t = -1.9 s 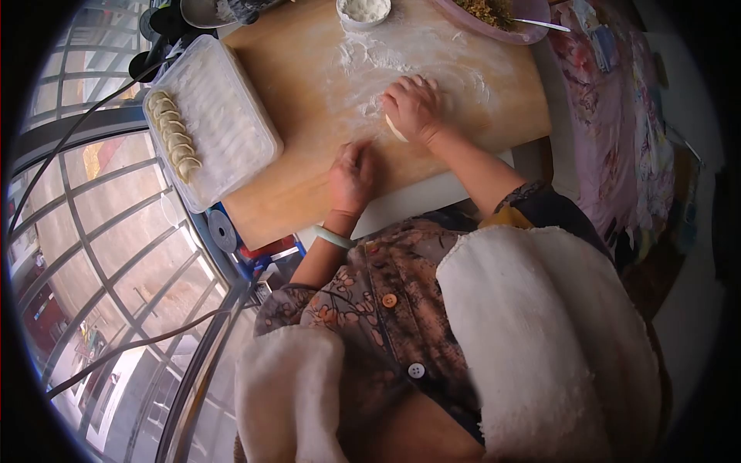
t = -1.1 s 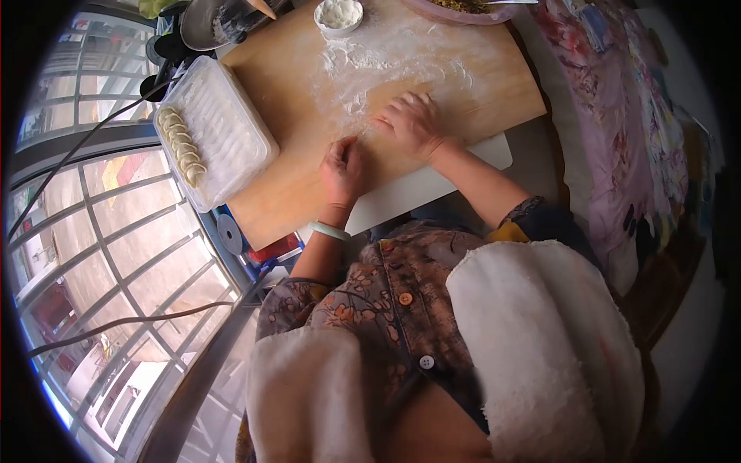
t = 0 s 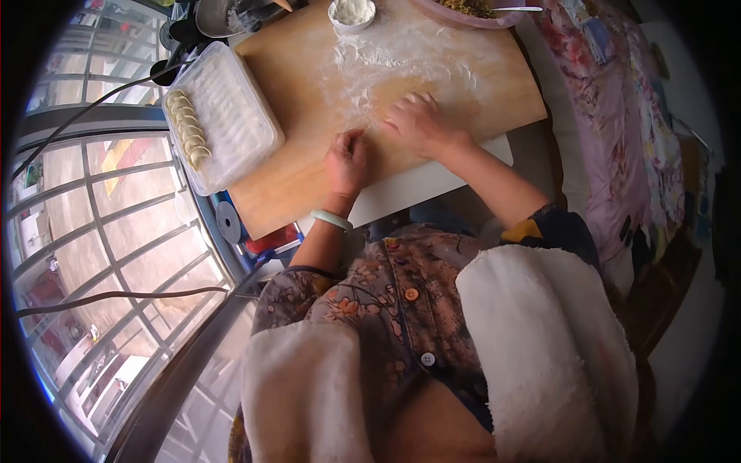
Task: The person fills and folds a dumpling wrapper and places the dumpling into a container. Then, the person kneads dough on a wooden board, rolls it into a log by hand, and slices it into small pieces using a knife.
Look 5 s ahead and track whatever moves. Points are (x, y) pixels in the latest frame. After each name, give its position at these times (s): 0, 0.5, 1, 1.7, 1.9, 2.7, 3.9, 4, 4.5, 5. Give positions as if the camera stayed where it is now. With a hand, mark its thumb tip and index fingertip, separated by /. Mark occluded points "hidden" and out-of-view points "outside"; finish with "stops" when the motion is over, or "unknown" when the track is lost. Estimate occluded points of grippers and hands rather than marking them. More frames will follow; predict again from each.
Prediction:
white dough log: hidden (395, 106) (390, 91) (392, 93) (389, 94) hidden (400, 88) stops
dark cleaver knife: (250, 16) (250, 16) (250, 16) (250, 16) (250, 16) (232, 4) (410, 87) (411, 90) (410, 87) (404, 86)
left hand: (358, 137)/(358, 133) (359, 142)/(359, 134) (357, 139)/(351, 129) (428, 104)/(412, 74) (413, 104)/(410, 77) (396, 105)/(391, 83) (382, 111)/(364, 78) (386, 108)/(372, 75) (391, 100)/(383, 94) (385, 98)/(381, 95)
right hand: (382, 127)/(391, 117) (373, 115)/(383, 101) (395, 47)/(394, 41) (434, 66)/(426, 70) (384, 44)/(378, 49) (241, 21)/(240, 4) (443, 82)/(439, 80) (444, 83)/(440, 81) (440, 78)/(434, 79) (433, 80)/(429, 79)

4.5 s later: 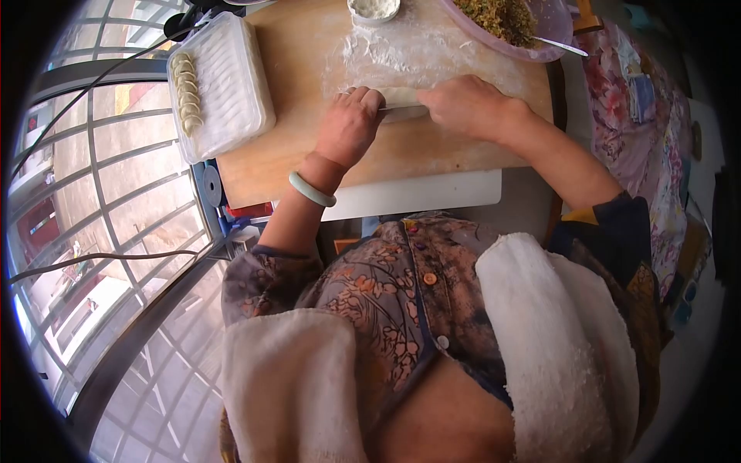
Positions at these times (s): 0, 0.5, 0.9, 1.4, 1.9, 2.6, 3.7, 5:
white dough log: (396, 103) (393, 99) (404, 102) (392, 111) (394, 121) (388, 114) (390, 104) (415, 161)
short tapered white dough piece: hidden hidden hidden (389, 95) (389, 95) (339, 45) (312, 23) (312, 23)
dark cleaver knife: (405, 106) (402, 106) (412, 106) (464, 73) (477, 75) (470, 85) stops
left hand: (384, 112)/(377, 104) (380, 107)/(377, 103) (394, 110)/(391, 89) (386, 139)/(380, 110) (390, 161)/(385, 133) (379, 139)/(381, 109) (385, 120)/(384, 97) (426, 186)/(423, 178)
right hand: (440, 104)/(434, 102) (435, 102)/(432, 99) (437, 106)/(439, 101) (482, 106)/(484, 87) (453, 104)/(453, 83) (341, 54)/(339, 39) (353, 36)/(359, 18) (409, 135)/(404, 119)

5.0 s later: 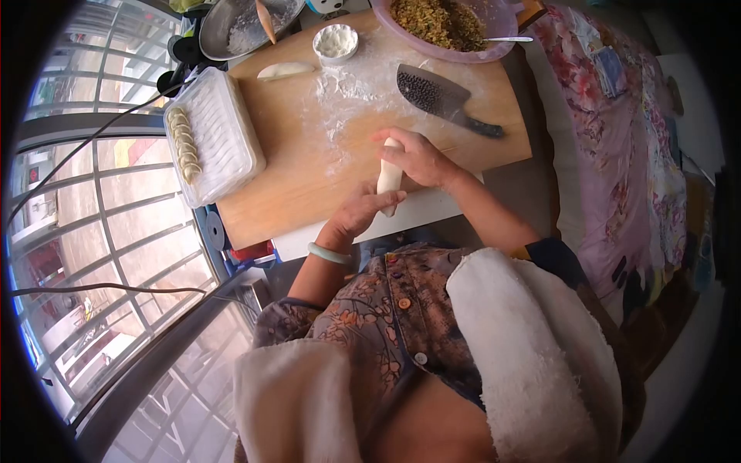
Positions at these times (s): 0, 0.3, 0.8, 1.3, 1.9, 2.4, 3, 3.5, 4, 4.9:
white dough log: (390, 176) (378, 165) (346, 171) (329, 170) (295, 188) (296, 190) (357, 136) (365, 140) (350, 122) (374, 154)
dark cleaver knife: (441, 98) (441, 98) (443, 100) (489, 102) stops
left hand: (405, 196)/(403, 192) (400, 171)/(394, 163) (336, 154)/(351, 148) (337, 159)/(332, 142) (282, 170)/(293, 160) (286, 175)/(295, 165) (372, 143)/(363, 115) (375, 172)/(356, 139) (355, 126)/(333, 91) (377, 204)/(359, 162)
right hand: (380, 152)/(375, 141) (372, 161)/(376, 134) (467, 129)/(468, 110) (480, 139)/(488, 113) (349, 155)/(337, 138) (339, 135)/(326, 122) (419, 139)/(412, 129) (349, 163)/(341, 138) (341, 98)/(339, 75) (360, 188)/(353, 155)

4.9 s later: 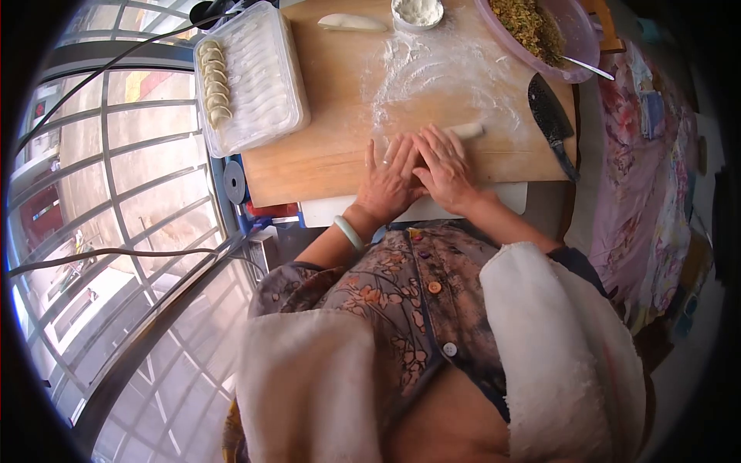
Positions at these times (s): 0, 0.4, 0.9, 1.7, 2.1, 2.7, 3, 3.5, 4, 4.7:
white dough log: (438, 139) (424, 96) (433, 116) (438, 96) (438, 138) (436, 138) (429, 96) (427, 124) (440, 143) (437, 115)
left hand: (427, 190)/(418, 143) (425, 109)/(394, 61) (457, 125)/(426, 87) (438, 77)/(411, 48) (447, 168)/(429, 132) (429, 176)/(424, 138) (422, 104)/(398, 66) (432, 148)/(407, 104) (433, 193)/(424, 147) (443, 162)/(440, 121)
right hand: (416, 171)/(417, 135) (403, 66)/(415, 40) (447, 125)/(443, 95) (445, 75)/(453, 48) (450, 168)/(456, 135) (417, 174)/(426, 137) (411, 93)/(423, 61) (428, 140)/(439, 103) (446, 175)/(456, 137) (426, 159)/(436, 120)

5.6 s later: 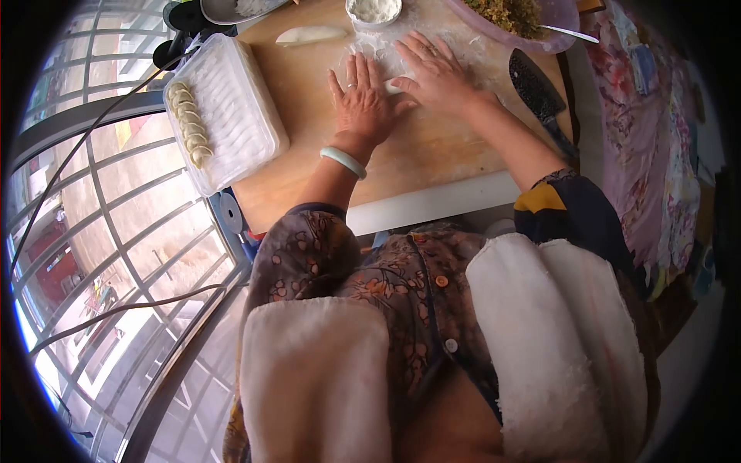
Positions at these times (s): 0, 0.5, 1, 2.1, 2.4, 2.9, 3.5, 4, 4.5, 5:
white dough log: (403, 84) (398, 91) (410, 110) (425, 126) (417, 94) (423, 119) (420, 116) (425, 114) (431, 102) (423, 87)
left hand: (413, 100)/(370, 57) (404, 118)/(358, 74) (403, 151)/(362, 108) (445, 168)/(423, 118) (436, 106)/(394, 60) (424, 158)/(403, 114) (417, 153)/(379, 107) (452, 157)/(430, 105) (451, 138)/(418, 88) (436, 104)/(399, 58)
right hand: (395, 81)/(399, 42) (380, 87)/(391, 48) (407, 127)/(416, 82) (450, 154)/(447, 118) (432, 87)/(442, 53) (404, 153)/(408, 110) (407, 127)/(416, 85) (437, 133)/(441, 93) (455, 121)/(463, 79) (424, 98)/(424, 53)

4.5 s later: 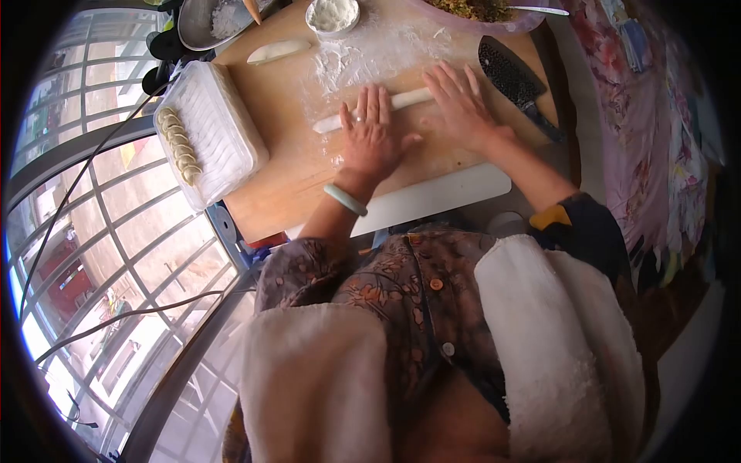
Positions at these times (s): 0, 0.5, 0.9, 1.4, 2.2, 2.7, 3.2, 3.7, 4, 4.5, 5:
white dough log: (396, 102) (387, 87) (389, 109) (387, 110) (387, 87) (388, 95) (387, 111) (390, 108) (392, 106) (388, 92) (376, 111)
left hand: (420, 135)/(382, 89) (403, 103)/(360, 62) (406, 150)/(362, 105) (391, 145)/(349, 103) (397, 96)/(353, 58) (387, 113)/(344, 76) (388, 150)/(350, 112) unknown
right hand: (424, 118)/(427, 73) (388, 99)/(384, 54) (386, 135)/(384, 91) (391, 128)/(394, 81) (417, 88)/(423, 47) (416, 94)/(421, 52) (379, 141)/(375, 97) (388, 137)/(389, 91) (418, 122)/(422, 76) (437, 84)/(447, 47) (527, 122)/(526, 98)

